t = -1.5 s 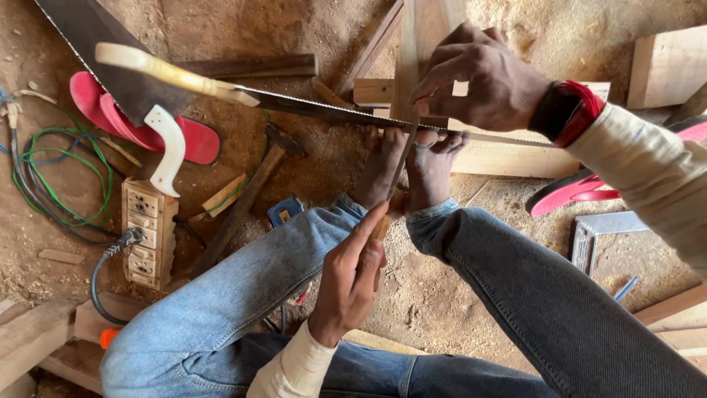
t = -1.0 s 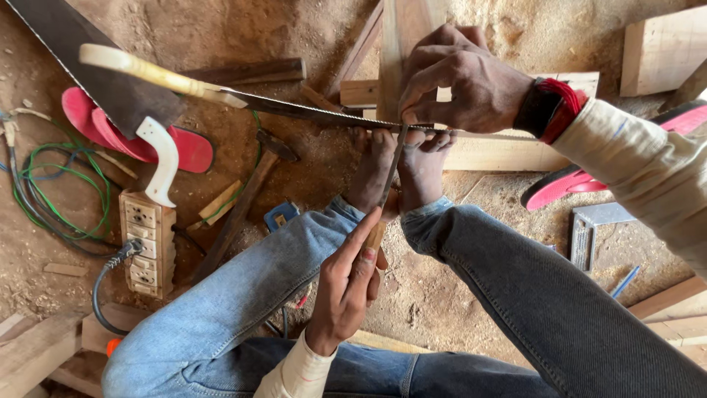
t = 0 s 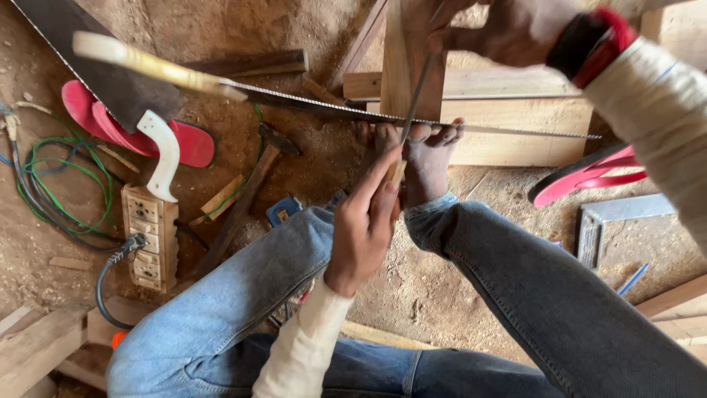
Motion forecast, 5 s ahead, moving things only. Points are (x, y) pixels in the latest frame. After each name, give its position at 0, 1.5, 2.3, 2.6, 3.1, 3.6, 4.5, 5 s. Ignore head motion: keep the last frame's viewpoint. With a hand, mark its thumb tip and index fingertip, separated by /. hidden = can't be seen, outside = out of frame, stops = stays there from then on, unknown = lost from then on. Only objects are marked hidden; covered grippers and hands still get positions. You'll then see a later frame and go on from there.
metal file with wooden handle: (405, 133) (396, 155) (408, 108) (380, 179) (374, 188) (383, 166) (403, 127) (392, 139)
left hand: (381, 201)/(388, 169) (376, 211)/(383, 177) (388, 176)/(392, 138) (363, 226)/(369, 192) (358, 242)/(363, 206) (365, 224)/(369, 188) (383, 192)/(388, 160) (376, 197)/(380, 165)

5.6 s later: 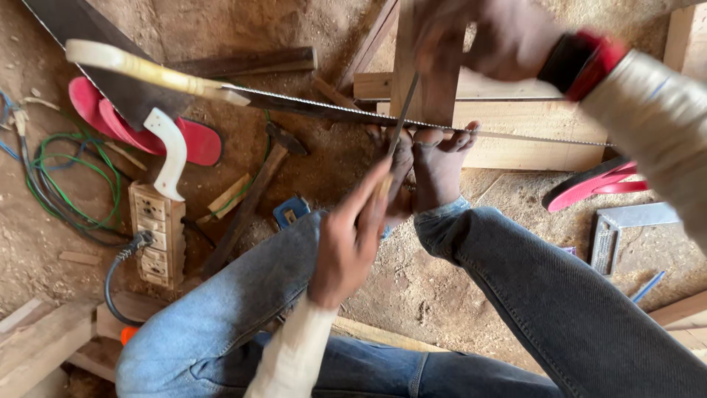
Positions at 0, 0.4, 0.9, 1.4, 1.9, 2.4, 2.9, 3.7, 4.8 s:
metal file with wooden handle: (394, 142) (374, 181) (382, 168) (398, 131) (415, 104) (404, 120) (391, 139) (402, 118) (402, 115)
left hand: (376, 204)/(381, 168) (360, 239)/(365, 202) (366, 230)/(370, 192) (380, 194)/(384, 157) (393, 174)/(395, 139) (382, 188)/(385, 154) (373, 202)/(378, 167) (380, 190)/(382, 154) (378, 178)/(383, 143)
right hand: (411, 142)/(433, 105) (409, 126)/(429, 113) (407, 129)/(419, 104) (402, 144)/(426, 105) (405, 149)/(432, 106) (386, 147)/(437, 104) (405, 144)/(434, 103) (387, 153)/(418, 105) (397, 157)/(411, 115)

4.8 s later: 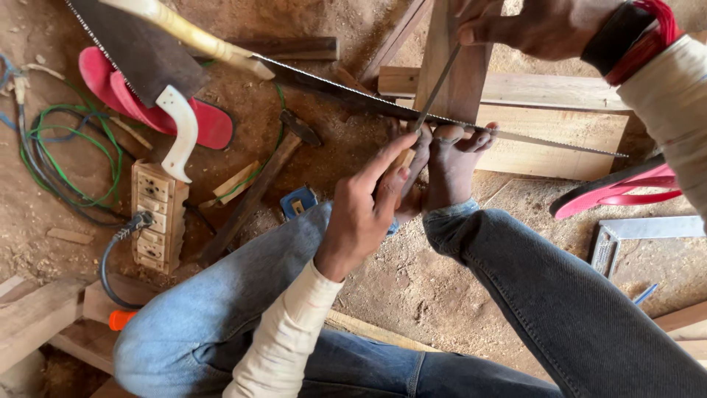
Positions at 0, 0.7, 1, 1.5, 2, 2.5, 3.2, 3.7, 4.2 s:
metal file with wooden handle: (423, 116) (402, 137) (398, 148) (382, 175) (383, 162) (401, 136) (400, 179) (421, 141) (428, 127)
left hand: (398, 175)/(405, 141) (382, 198)/(388, 160) (380, 202)/(387, 166) (365, 224)/(375, 185) (368, 218)/(376, 179) (376, 204)/(383, 167) (388, 228)/(395, 192) (404, 200)/(414, 166) (413, 194)/(420, 160)
right hand: (409, 159)/(431, 117) (436, 127)/(443, 106) (427, 138)/(453, 114) (429, 124)/(454, 114) (423, 119)/(451, 108) (420, 115)/(460, 104) (413, 152)/(436, 110) (395, 149)/(420, 108) (414, 144)/(429, 125)

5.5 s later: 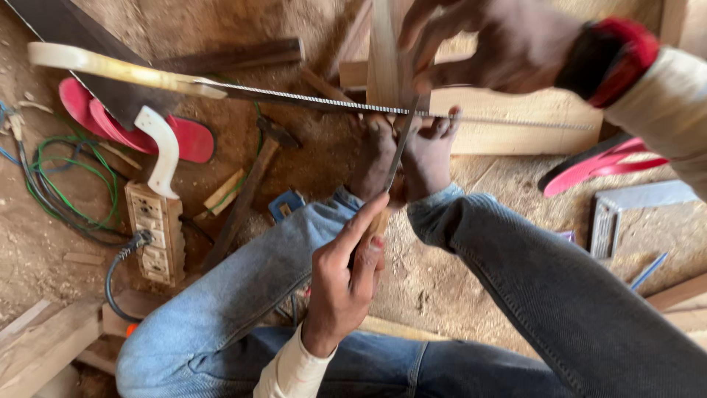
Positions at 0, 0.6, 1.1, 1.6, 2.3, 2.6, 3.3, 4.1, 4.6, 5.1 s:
metal file with wooden handle: (391, 175) (389, 175) (405, 139) (421, 96) (395, 172) (416, 124) (410, 128) (389, 176) (388, 170) (400, 139)
left hand: (376, 226)/(381, 187) (376, 234)/(381, 196) (388, 212)/(390, 172) (401, 171)/(404, 135) (387, 226)/(389, 187) (403, 190)/(404, 156) (400, 191)/(403, 158) (376, 227)/(382, 193) (378, 228)/(379, 191) (388, 202)/(390, 166)
right hand: (403, 135)/(391, 108) (411, 140)/(411, 115) (385, 132)/(388, 109) (382, 127)/(392, 106) (380, 133)/(389, 116) (382, 129)/(395, 105) (375, 129)/(386, 104) (375, 143)/(378, 126) (368, 140)/(384, 131) (374, 137)/(392, 128)

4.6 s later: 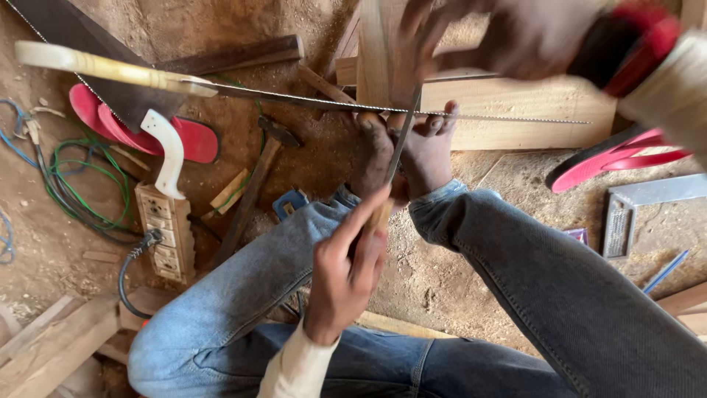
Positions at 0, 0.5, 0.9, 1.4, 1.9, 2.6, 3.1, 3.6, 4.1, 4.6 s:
metal file with wooden handle: (393, 166) (405, 135) (425, 83) (403, 126) (400, 138) (406, 110) (399, 125) (390, 129) (325, 159) (334, 168)
long handsaw with cream-yellow handle: (281, 99) (281, 99) (281, 99) (281, 99) (281, 99) (281, 99) (281, 99) (281, 99) (281, 99) (251, 81)
left hand: (381, 226)/(382, 188) (390, 200)/(391, 162) (407, 152)/(409, 116) (389, 188)/(390, 155) (386, 198)/(388, 162) (385, 175)/(387, 144) (378, 191)/(382, 160) (370, 193)/(373, 160) (332, 218)/(330, 181) (340, 232)/(334, 193)
right hand: (374, 136)/(391, 126) (380, 133)/(399, 123) (388, 128)/(400, 111) (383, 138)/(380, 113) (382, 136)/(385, 119) (393, 153)/(391, 118) (398, 157)/(409, 113) (398, 150)/(394, 105) (410, 115)/(396, 85) (450, 108)/(459, 102)

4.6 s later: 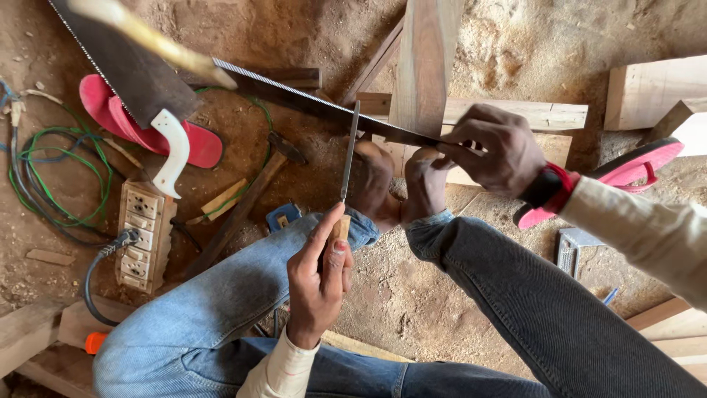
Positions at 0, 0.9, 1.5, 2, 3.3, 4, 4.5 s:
metal file with wooden handle: (345, 186) (376, 186) (378, 188) (381, 190) (403, 163) (383, 210) (393, 192)
left hand: (342, 245)/(341, 209) (368, 247)/(360, 205) (369, 245)/(364, 204) (370, 248)/(368, 208) (380, 222)/(383, 188) (366, 252)/(373, 218) (380, 235)/(384, 199)
right hand: (441, 152)/(448, 149) (429, 154)/(433, 140) (434, 152)/(436, 144) (436, 156)/(440, 146) (388, 189)/(416, 146) (377, 175)/(420, 138) (386, 181)/(396, 146)

